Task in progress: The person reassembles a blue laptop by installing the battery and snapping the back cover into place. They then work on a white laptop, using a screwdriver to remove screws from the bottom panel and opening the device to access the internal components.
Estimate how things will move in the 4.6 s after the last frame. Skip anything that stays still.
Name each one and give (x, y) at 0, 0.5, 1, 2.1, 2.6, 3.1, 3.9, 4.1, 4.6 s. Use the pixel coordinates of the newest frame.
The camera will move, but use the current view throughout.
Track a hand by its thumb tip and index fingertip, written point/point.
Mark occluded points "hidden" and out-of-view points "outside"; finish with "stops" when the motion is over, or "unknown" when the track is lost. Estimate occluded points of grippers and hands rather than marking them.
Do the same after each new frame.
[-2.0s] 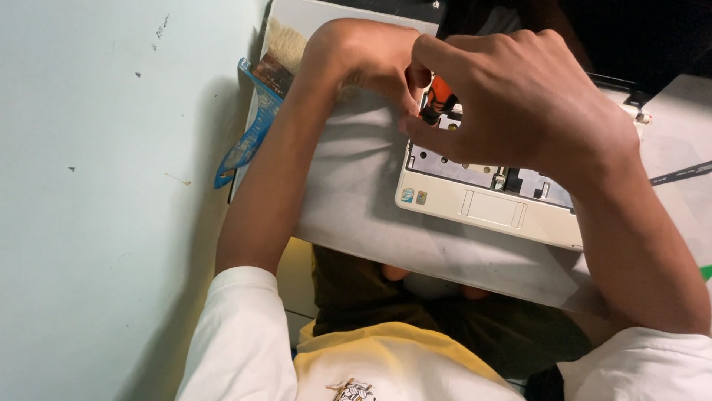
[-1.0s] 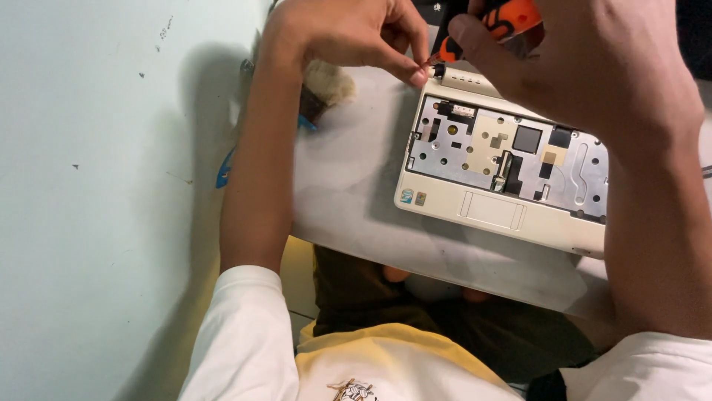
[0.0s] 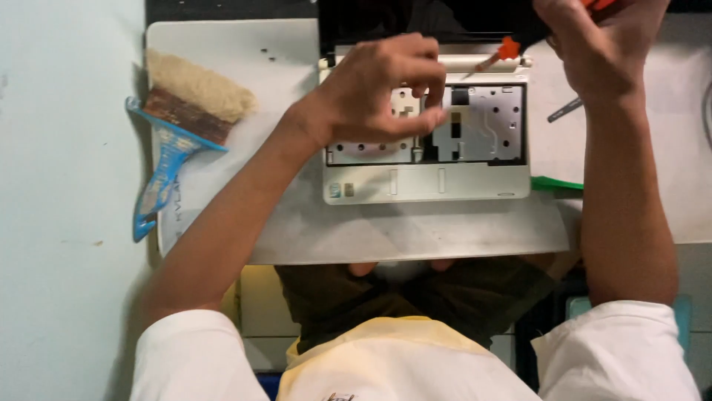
orange and black screwdriver: (536, 31) (567, 71) (561, 75) (535, 84) (534, 77) (533, 71) (552, 72) (550, 70) (543, 63)
left hand: (434, 114)/(421, 104) (442, 137)/(454, 111) (443, 118)/(432, 117) (483, 116)/(480, 98) (490, 112)/(483, 97) (485, 107)/(480, 97) (487, 97)/(493, 90) stops
right hand: outside/(604, 15) (565, 31)/(583, 53) (556, 38)/(574, 53) (516, 84)/(580, 101) (519, 83)/(588, 85) (505, 69)/(539, 72) (526, 50)/(572, 65) (534, 85)/(536, 49) (522, 83)/(531, 41)

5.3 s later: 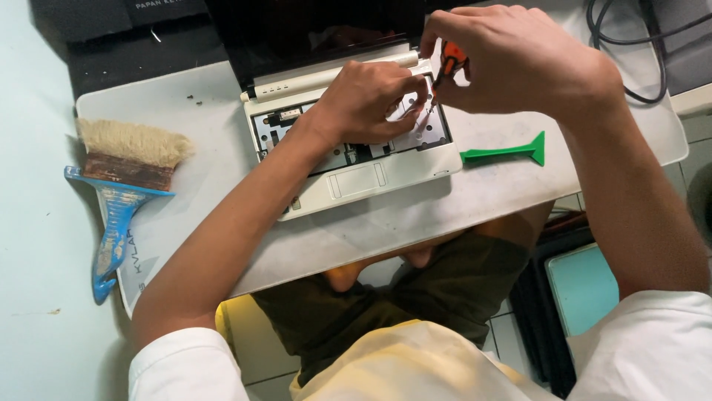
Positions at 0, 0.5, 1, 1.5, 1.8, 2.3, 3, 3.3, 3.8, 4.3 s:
orange and black screwdriver: (448, 69) (455, 72) (452, 70) (458, 68) (456, 71) (458, 65) (462, 74) (455, 66) (447, 68) (455, 68)
right hand: (439, 80)/(438, 54) (435, 68)/(461, 58) (421, 89)/(444, 56) (442, 75)/(446, 48) (437, 77)/(452, 54) (432, 83)/(455, 49) (438, 66)/(462, 50) (425, 82)/(452, 45) (443, 90)/(451, 47) (438, 71)/(458, 47)

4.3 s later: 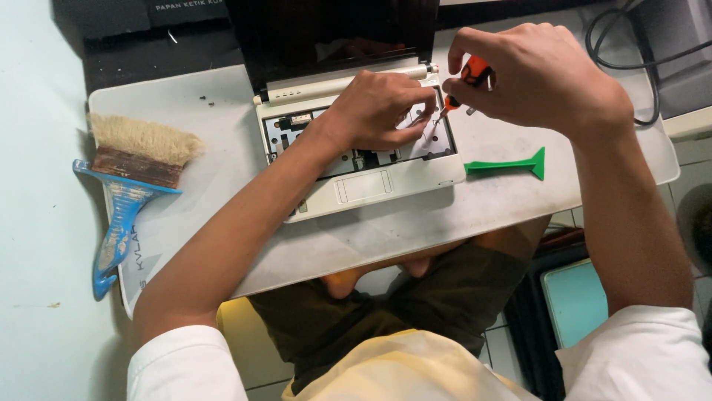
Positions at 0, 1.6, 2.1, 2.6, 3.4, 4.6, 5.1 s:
orange and black screwdriver: (464, 85) hidden hidden (472, 52) (422, 89) (387, 122) (346, 130)
left hand: (418, 119)/(421, 117) (456, 113)/(452, 119) (443, 103)/(448, 112) (192, 96)/(180, 107) (183, 93)/(180, 99) (319, 161)/(327, 168) (326, 161)/(323, 160)

